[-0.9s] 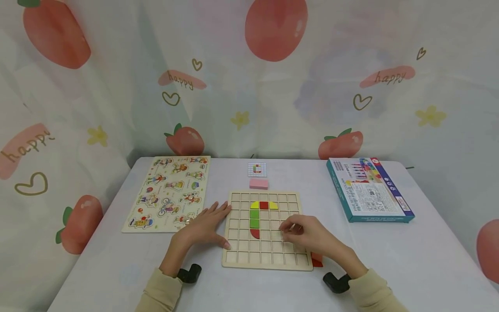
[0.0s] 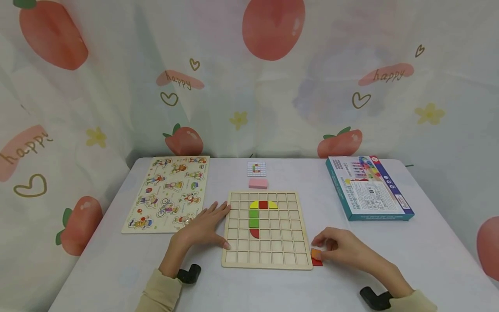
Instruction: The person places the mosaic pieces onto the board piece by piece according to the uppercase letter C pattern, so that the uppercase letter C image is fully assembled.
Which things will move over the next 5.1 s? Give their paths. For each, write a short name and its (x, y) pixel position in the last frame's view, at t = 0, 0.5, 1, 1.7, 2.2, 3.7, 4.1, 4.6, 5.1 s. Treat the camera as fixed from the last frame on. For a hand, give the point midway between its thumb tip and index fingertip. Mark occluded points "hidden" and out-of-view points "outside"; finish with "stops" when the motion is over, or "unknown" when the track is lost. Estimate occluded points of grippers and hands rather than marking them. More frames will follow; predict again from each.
orange square mosaic tile: (316, 254) (318, 251) (309, 246) (303, 244) (289, 236) (264, 235) stops
right hand: (322, 250) (323, 250) (315, 242) (310, 238) (297, 234) (275, 234) (284, 236) (305, 244) (319, 255)

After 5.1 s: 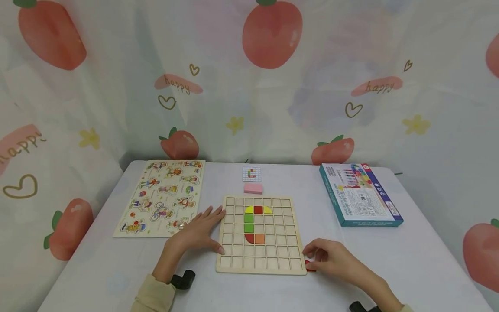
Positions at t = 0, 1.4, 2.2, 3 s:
red quarter-circle mosaic tile: (310, 266) (308, 261) (298, 247) (274, 238)
right hand: (313, 259) (314, 260) (305, 243) (281, 234)

